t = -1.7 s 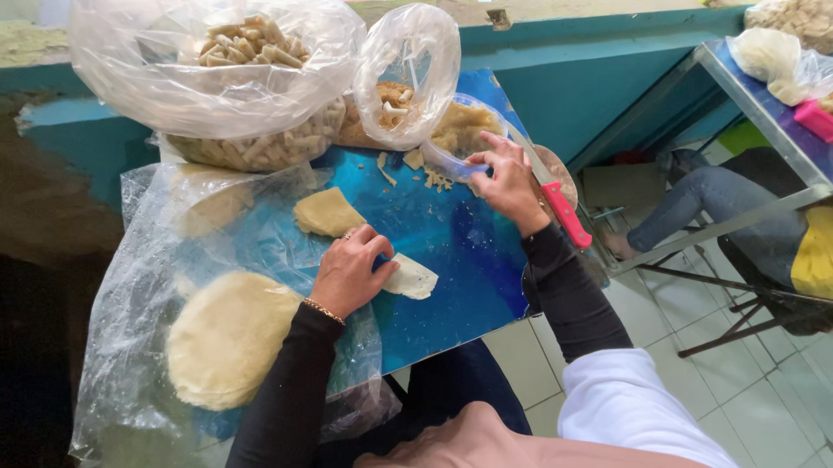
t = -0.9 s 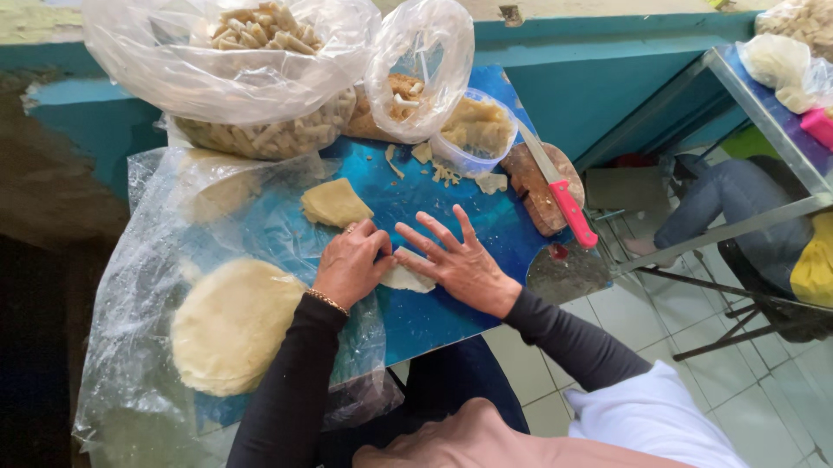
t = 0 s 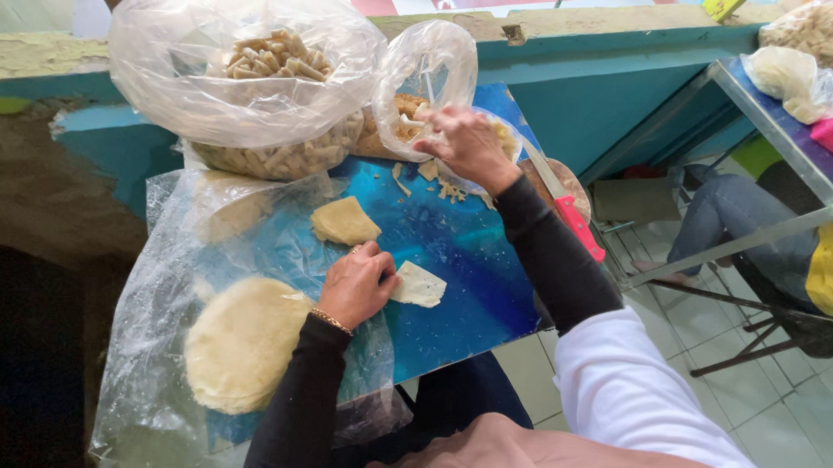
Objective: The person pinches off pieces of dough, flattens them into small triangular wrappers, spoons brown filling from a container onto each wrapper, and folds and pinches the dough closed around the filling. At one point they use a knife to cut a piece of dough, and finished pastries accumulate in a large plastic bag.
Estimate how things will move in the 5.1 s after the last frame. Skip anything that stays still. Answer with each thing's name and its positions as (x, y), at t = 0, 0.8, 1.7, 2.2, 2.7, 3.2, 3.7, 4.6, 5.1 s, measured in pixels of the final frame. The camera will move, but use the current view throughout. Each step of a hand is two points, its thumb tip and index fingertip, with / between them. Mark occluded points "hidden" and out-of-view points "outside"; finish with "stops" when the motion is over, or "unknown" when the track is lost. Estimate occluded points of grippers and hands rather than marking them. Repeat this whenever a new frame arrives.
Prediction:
small white plastic spoon: (413, 122) (419, 108) (427, 119) (434, 214) (431, 293) (424, 304) (421, 305) (402, 139) (402, 139)
small thin dough wrapper: (418, 285) (416, 285) (419, 293) (412, 297) (422, 305) (417, 309) (413, 307) (402, 306) (406, 314)
left hand: (397, 281)/(387, 277) (420, 313)/(410, 306) (408, 273)/(399, 274) (387, 261)/(381, 246) (411, 293)/(413, 268) (398, 287)/(398, 274) (383, 308)/(376, 306) (380, 307)/(366, 303) (390, 315)/(379, 310)
right hand: (417, 147)/(421, 121) (426, 100)/(431, 106) (439, 104)/(444, 112) (469, 206)/(463, 211) (465, 300)/(456, 290) (460, 316)/(451, 306) (449, 317)/(447, 307) (424, 302)/(436, 293) (421, 318)/(427, 307)

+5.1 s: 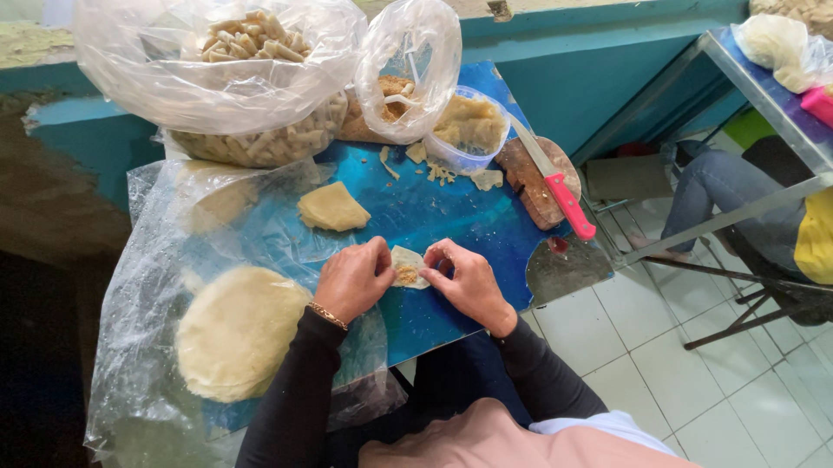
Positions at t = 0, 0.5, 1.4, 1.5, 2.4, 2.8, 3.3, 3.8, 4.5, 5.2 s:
small thin dough wrapper: (407, 269) (403, 261) (400, 258) (399, 260) (400, 257) (393, 256) (387, 249) (378, 235) hidden hidden
small thin dough wrapper: hidden hidden hidden hidden hidden hidden hidden hidden (311, 205) (390, 178)
left hand: (392, 271)/(381, 267) (397, 283)/(393, 269) (395, 261)/(385, 252) (394, 258)/(386, 252) (394, 271)/(390, 263) (392, 263)/(387, 255) (380, 245)/(374, 242) (348, 221)/(347, 215) (291, 218)/(287, 196) (325, 224)/(330, 210)
right hand: (422, 271)/(428, 261) (416, 288)/(412, 269) (407, 277)/(408, 265) (406, 272)/(406, 263) (404, 263)/(409, 259) (398, 262)/(402, 253) (399, 258)/(392, 246) (384, 249)/(382, 231) (319, 229)/(320, 203) (390, 175)/(385, 173)

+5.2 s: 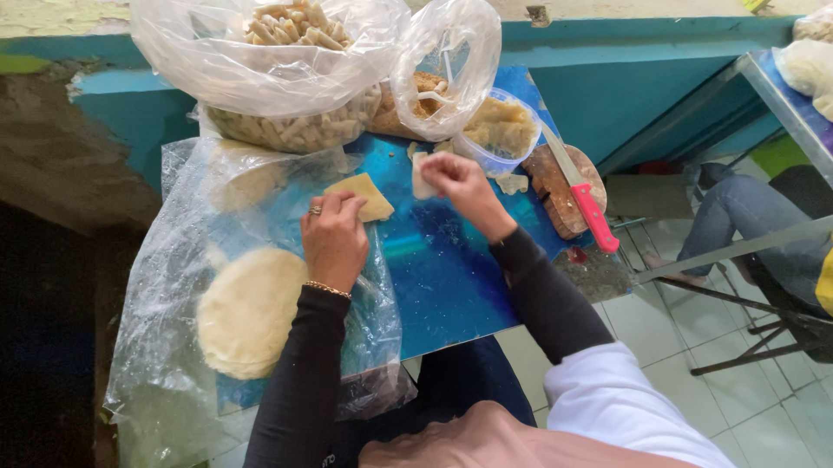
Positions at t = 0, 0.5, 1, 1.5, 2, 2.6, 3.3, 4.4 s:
small thin dough wrapper: (426, 175) (443, 261) (454, 259) (450, 263) (450, 262) (448, 263) (448, 265) (439, 258)
left hand: (358, 216)/(365, 202) (423, 270)/(422, 268) (428, 268)/(429, 267) (426, 270)/(426, 268) (424, 270)/(425, 268) (424, 269)/(423, 268) (424, 274)/(423, 272) (417, 260)/(414, 261)
right hand: (426, 172)/(421, 170) (475, 265)/(459, 251) (483, 174)/(497, 155) (488, 170)/(497, 150) (482, 212)/(475, 198) (466, 236)/(444, 221) (495, 163)/(514, 131) (449, 76)/(455, 85)

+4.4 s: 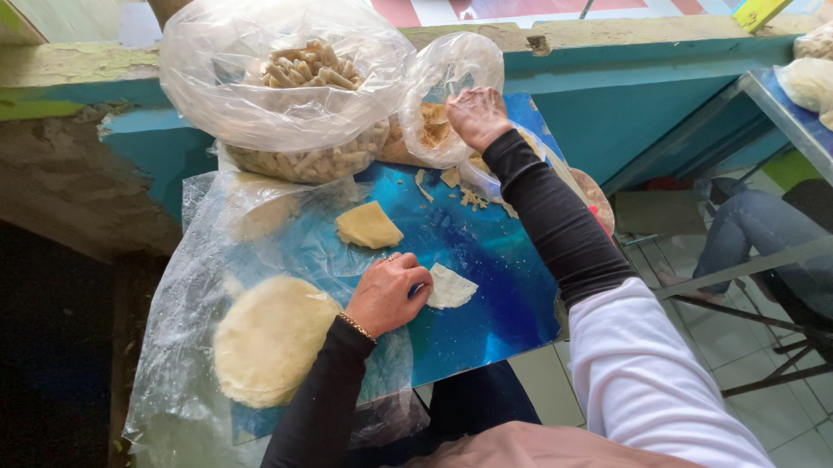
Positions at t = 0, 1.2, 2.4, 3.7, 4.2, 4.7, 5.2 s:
small white plastic spoon: (442, 114) (468, 282) (467, 289) (443, 137) stops
left hand: (428, 290)/(424, 290) (449, 309)/(459, 294) (436, 308)/(441, 297) (419, 296)/(412, 296) (438, 302)/(434, 297) stops
right hand: (454, 107)/(461, 115) (495, 271)/(492, 270) (490, 288)/(493, 280) (465, 224)/(469, 226) (464, 305)/(472, 293) (452, 317)/(459, 298) (455, 308)/(453, 298)

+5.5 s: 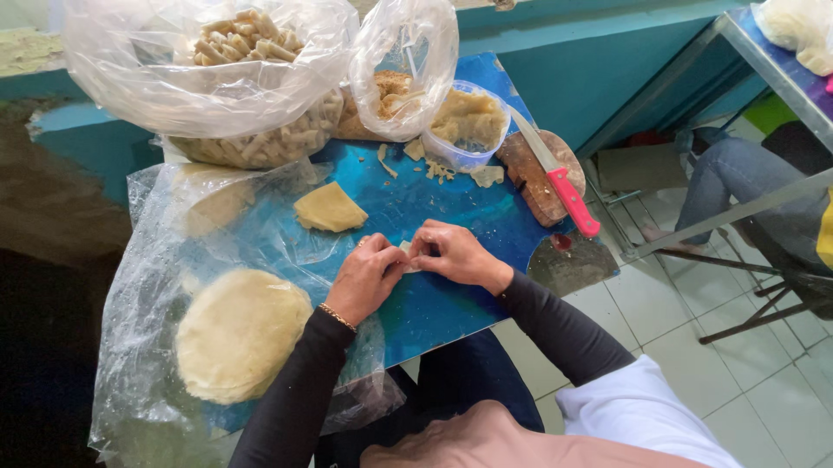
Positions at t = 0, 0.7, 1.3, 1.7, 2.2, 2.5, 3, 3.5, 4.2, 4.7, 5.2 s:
small thin dough wrapper: (409, 257) (406, 254) (406, 249) (404, 245) (390, 217) (282, 10) hidden hidden hidden hidden hidden
small thin dough wrapper: hidden hidden hidden hidden hidden hidden hidden (314, 206) (346, 187) (396, 261) (418, 258)
left hand: (403, 265)/(402, 262) (402, 264)/(398, 261) (402, 256)/(399, 253) (396, 251)/(395, 248) (325, 217)/(328, 202) (333, 218)/(334, 205) (289, 217)/(288, 204) (280, 210)/(282, 201) (325, 225)/(324, 214) (357, 232)/(356, 224) (414, 285)/(403, 274)
right hand: (414, 264)/(417, 256) (410, 259)/(410, 252) (410, 260)/(411, 247) (416, 254)/(409, 243) (386, 222)/(386, 214) (278, 7)/outside (332, 222)/(331, 209) (323, 230)/(329, 212) (359, 173)/(354, 177) (435, 265)/(420, 257) (453, 231)/(446, 215)

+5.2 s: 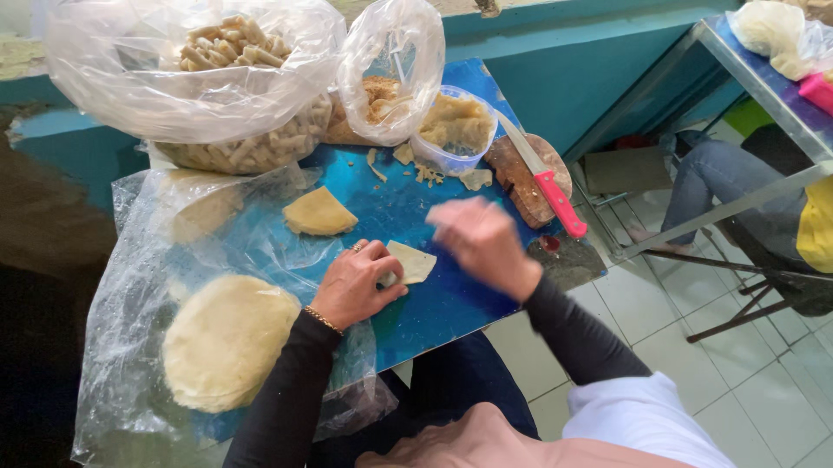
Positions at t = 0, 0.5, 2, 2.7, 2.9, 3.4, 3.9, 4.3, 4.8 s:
small white plastic spoon: (387, 103) (387, 103) (387, 103) (387, 103) (387, 103) (387, 103) (382, 95) (389, 88) (420, 141)
small thin dough wrapper: (409, 264) (403, 259) (392, 275) (403, 267) (403, 267) (398, 260) (397, 258) (395, 257) (397, 265)
left hand: (404, 291)/(393, 280) (399, 274)/(390, 270) (377, 269)/(375, 262) (378, 268)/(375, 266) (377, 269)/(375, 266) (375, 260)/(371, 260) (377, 257)/(373, 256) (382, 260)/(376, 262) (373, 246)/(372, 233)
right hand: (443, 237)/(435, 221) (443, 173)/(447, 147) (412, 263)/(381, 246) (451, 191)/(459, 155) (477, 177)/(476, 156) (429, 191)/(442, 142) (384, 102)/(398, 94) (406, 71)/(405, 82) (450, 138)/(448, 141)

